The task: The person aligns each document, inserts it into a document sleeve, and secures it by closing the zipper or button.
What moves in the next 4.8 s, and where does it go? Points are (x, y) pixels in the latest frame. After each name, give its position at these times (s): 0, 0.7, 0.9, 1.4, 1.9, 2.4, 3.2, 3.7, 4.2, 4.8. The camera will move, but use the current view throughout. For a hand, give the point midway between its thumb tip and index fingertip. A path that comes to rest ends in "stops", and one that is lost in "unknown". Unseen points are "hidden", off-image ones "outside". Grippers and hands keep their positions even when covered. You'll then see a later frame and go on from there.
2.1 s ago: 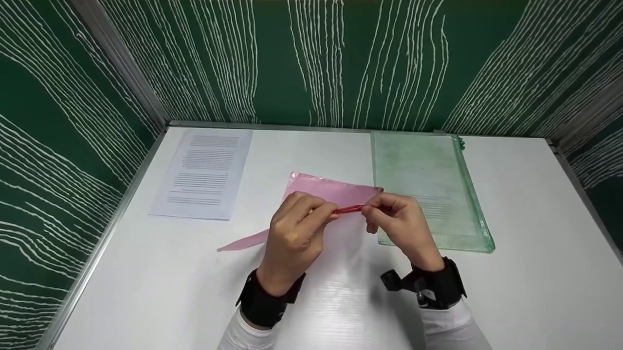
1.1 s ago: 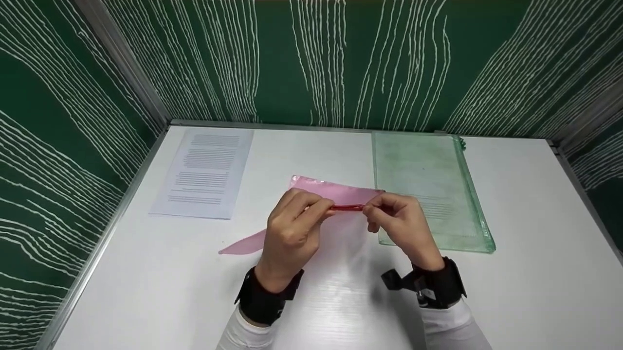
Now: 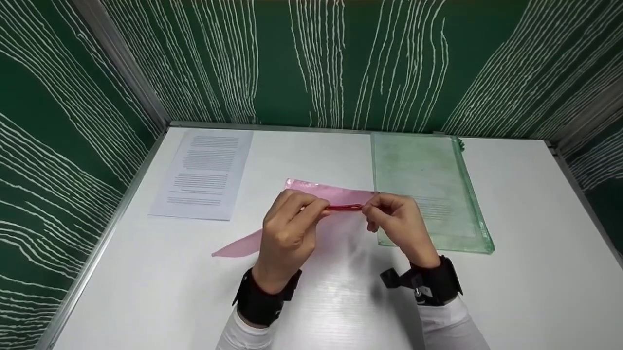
pink mesh document sleeve with red zipper: (319, 215) (317, 216) (317, 217) (312, 219) (310, 219) (306, 219) (305, 223) (303, 226) stops
left hand: (344, 207) (338, 204) (338, 203) (331, 201) (326, 199) (324, 199) (320, 198) (320, 200) (316, 199) (312, 197)

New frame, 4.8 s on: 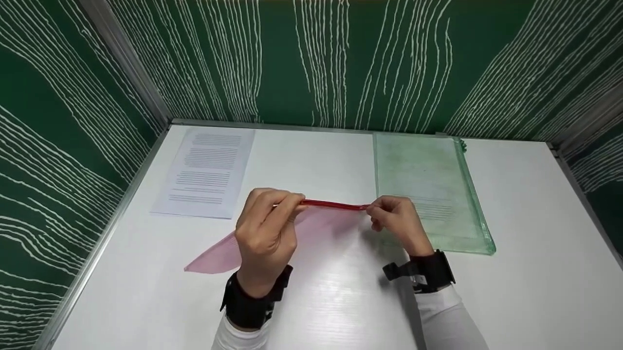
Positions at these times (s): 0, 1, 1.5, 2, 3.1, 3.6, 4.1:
right hand: (382, 210) (383, 211) (387, 211) (389, 210) (392, 209) stops

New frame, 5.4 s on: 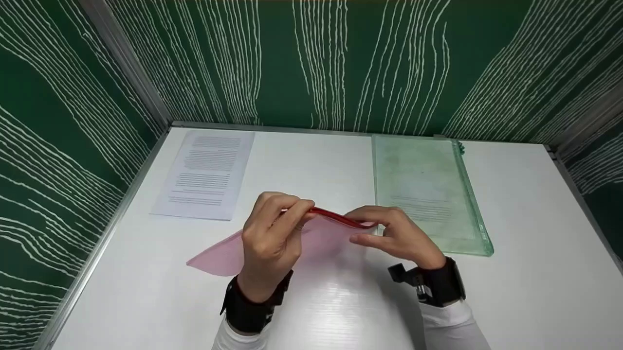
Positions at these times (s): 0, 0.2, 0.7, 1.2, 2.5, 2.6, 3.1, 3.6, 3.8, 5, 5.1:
pink mesh document sleeve with red zipper: (304, 239) (306, 239) (315, 224) (339, 194) (353, 177) (352, 175) (343, 172) (342, 176) (347, 173) (336, 183) (334, 185)
left hand: (329, 208) (332, 210) (328, 196) (279, 171) (311, 182) (310, 182) (302, 179) (301, 177) (304, 178) (300, 192) (299, 192)
right hand: (362, 227) (359, 232) (382, 217) (413, 201) (416, 190) (414, 191) (406, 199) (403, 204) (405, 201) (395, 197) (393, 197)

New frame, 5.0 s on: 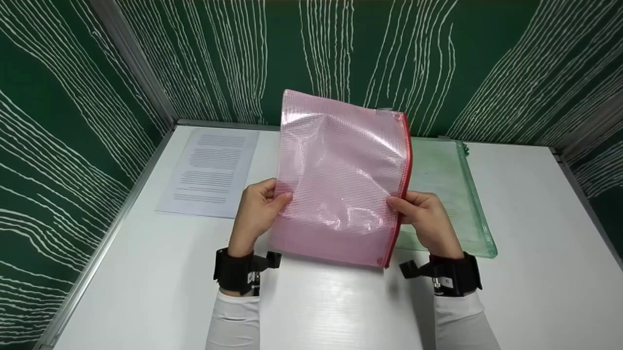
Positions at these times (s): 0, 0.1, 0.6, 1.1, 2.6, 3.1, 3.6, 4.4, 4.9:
pink mesh document sleeve with red zipper: (340, 183) (337, 185) (327, 196) (320, 210) (322, 190) (317, 187) stops
left hand: (304, 191) (303, 191) (291, 199) (291, 202) (284, 212) (279, 209) (277, 213) (276, 222) (277, 221)
right hand: (398, 198) (396, 198) (384, 201) (380, 213) (379, 211) (377, 206) (373, 212) (375, 219) (375, 220)

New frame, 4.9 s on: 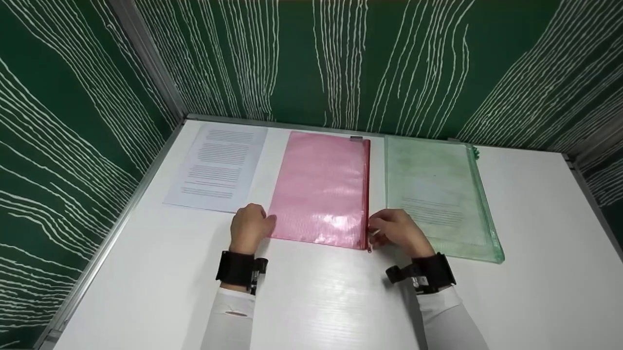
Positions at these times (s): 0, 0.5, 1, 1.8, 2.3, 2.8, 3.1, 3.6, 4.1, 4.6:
white printed paper document: (217, 165) (217, 165) (217, 165) (217, 165) (220, 180) (252, 199) (274, 204) (330, 198) (369, 192) (374, 189)
left hand: (283, 218) (275, 216) (254, 198) (249, 201) (243, 199) (274, 213) (306, 234) (320, 211) (335, 193) (340, 193)
right hand: (381, 221) (372, 218) (319, 202) (275, 200) (273, 200) (290, 181) (313, 198) (371, 194) (414, 198) (416, 200)

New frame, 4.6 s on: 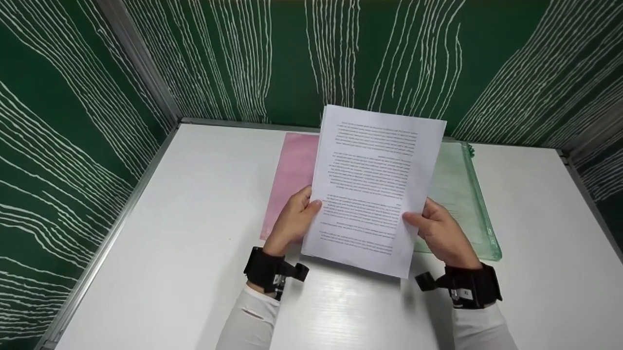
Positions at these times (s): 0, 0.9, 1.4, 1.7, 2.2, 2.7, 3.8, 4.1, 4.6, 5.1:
pink mesh document sleeve with red zipper: (294, 183) (294, 183) (294, 183) (294, 183) (324, 192) (310, 195) (292, 183) stops
white printed paper document: (370, 190) (389, 183) (446, 158) (453, 163) (453, 168) (447, 171) (429, 190) (417, 196) (411, 201) (403, 205)
left hand: (336, 194) (335, 196) (364, 227) (379, 226) (368, 225) (347, 233) (316, 215) (316, 211) stops
right hand: (413, 200) (431, 198) (473, 186) (480, 188) (480, 189) (477, 191) (472, 196) (463, 202) (459, 206) (448, 209)

